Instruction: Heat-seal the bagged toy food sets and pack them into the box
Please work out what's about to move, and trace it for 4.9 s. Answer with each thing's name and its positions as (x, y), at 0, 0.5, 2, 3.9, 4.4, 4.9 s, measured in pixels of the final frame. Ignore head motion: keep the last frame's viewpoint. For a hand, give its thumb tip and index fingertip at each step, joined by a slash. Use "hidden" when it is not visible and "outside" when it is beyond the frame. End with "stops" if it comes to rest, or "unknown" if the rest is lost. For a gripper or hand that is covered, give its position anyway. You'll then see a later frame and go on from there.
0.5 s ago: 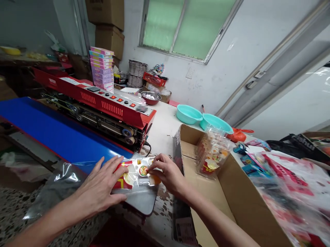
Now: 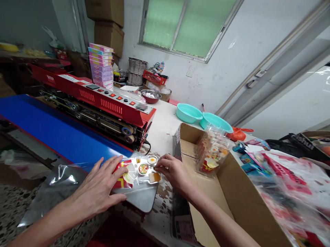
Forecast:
bagged toy food set with red fries carton: (134, 174) (133, 174) (125, 191) hidden hidden hidden
bagged toy food set with red fries carton: (213, 156) (213, 156) (213, 156) (213, 156) (217, 155) (228, 148)
left hand: (123, 195)/(128, 170) (120, 178)/(134, 165) (154, 162)/(151, 165) unknown
right hand: (156, 168)/(154, 169) (152, 178)/(157, 159) (148, 186)/(149, 163) (142, 137)/(148, 138) (218, 149)/(222, 138) (238, 142)/(239, 144)

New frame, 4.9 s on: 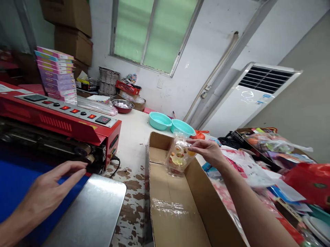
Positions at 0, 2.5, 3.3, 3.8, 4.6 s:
bagged toy food set with red fries carton: hidden (180, 152) (87, 236) (71, 241) hidden
left hand: (90, 171)/(89, 166) (70, 178)/(71, 173) (100, 188)/(107, 177) (95, 169)/(94, 168) unknown
right hand: (189, 147)/(191, 148) (189, 143)/(192, 144) (118, 172)/(122, 170) (100, 178)/(108, 175) (119, 149)/(127, 146)

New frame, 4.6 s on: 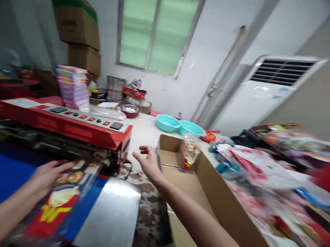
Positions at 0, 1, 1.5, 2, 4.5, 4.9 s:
bagged toy food set with red fries carton: (190, 154) (192, 156) (191, 156) (117, 229) hidden outside
bagged toy food set with red fries carton: hidden hidden hidden (186, 158) (193, 148) (162, 185)
right hand: (134, 152)/(140, 149) (201, 149)/(200, 148) (207, 140)/(208, 142) (145, 174)/(148, 173) (203, 140)/(206, 142) (179, 157)/(184, 158)

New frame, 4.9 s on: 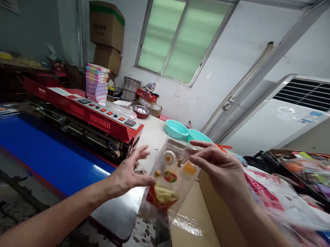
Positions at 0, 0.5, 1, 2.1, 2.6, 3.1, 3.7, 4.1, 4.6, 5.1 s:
bagged toy food set with red fries carton: (169, 182) (120, 210) (109, 213) hidden hidden hidden hidden hidden hidden hidden
bagged toy food set with red fries carton: hidden (192, 158) (192, 158) (192, 158) (194, 158) (189, 146) (112, 199) (109, 203) (108, 199) (116, 192)
small round toy pizza: hidden hidden hidden hidden hidden (195, 146) (124, 189) (121, 196) (123, 193) (128, 184)
left hand: (154, 178)/(148, 149) (128, 186)/(131, 173) (126, 159)/(121, 165) unknown
right hand: (191, 157)/(194, 160) (146, 168)/(151, 174) (133, 169)/(136, 171) (172, 146)/(177, 142) (202, 151)/(201, 149) (211, 142)/(214, 143) (154, 169)/(152, 178) (139, 189)/(144, 190) (138, 190)/(146, 193) (140, 181)/(145, 183)

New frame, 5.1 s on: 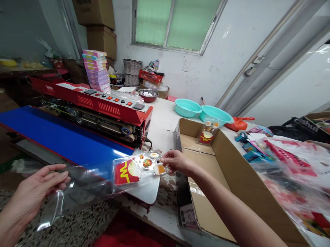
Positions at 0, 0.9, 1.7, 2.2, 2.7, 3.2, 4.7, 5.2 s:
bagged toy food set with red fries carton: (137, 169) (133, 173) (134, 177) stops
small round toy pizza: (147, 163) (148, 162) (142, 165) (138, 164) (140, 170) (141, 163) (143, 165) (152, 159)
left hand: (69, 172)/(66, 167) (123, 193)/(125, 171) (133, 167)/(133, 165) (138, 161)/(139, 166) (138, 161)/(141, 167) (141, 163)/(139, 165) (142, 161)/(141, 167) (145, 149)/(144, 146)
right hand: (158, 159)/(163, 161) (149, 161)/(150, 161) (150, 173)/(142, 169) (146, 175)/(144, 167) (143, 172)/(144, 176) (138, 171)/(139, 169) (141, 171)/(146, 174) (150, 157)/(152, 157)

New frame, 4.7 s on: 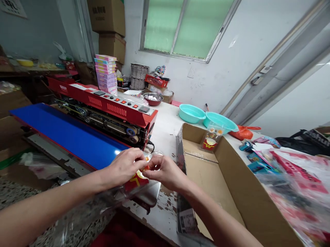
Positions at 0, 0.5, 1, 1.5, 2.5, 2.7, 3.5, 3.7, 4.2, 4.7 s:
bagged toy food set with red fries carton: (140, 176) (140, 176) (143, 171) (144, 172) (144, 172) (145, 172) (145, 190) (144, 185) (138, 185) (132, 176)
small round toy pizza: (147, 165) (155, 160) (152, 164) (153, 165) hidden hidden (145, 180) (146, 175) (141, 176) (136, 167)
left hand: (146, 161)/(144, 166) (149, 149)/(149, 146) (143, 165)/(147, 161) (145, 172)/(150, 170) (154, 161)/(153, 164) (154, 160)/(153, 163) (151, 154)/(147, 142) (148, 173)/(143, 150) (144, 151)/(143, 147) (141, 141)/(137, 142)
right hand: (145, 171)/(149, 174) (153, 157)/(155, 158) (153, 161)/(160, 149) (151, 165)/(159, 151) (158, 151)/(157, 149) (163, 151)/(157, 155) (159, 157)/(162, 161) (160, 153)/(162, 158) (156, 153)/(159, 156) (148, 146)/(153, 146)

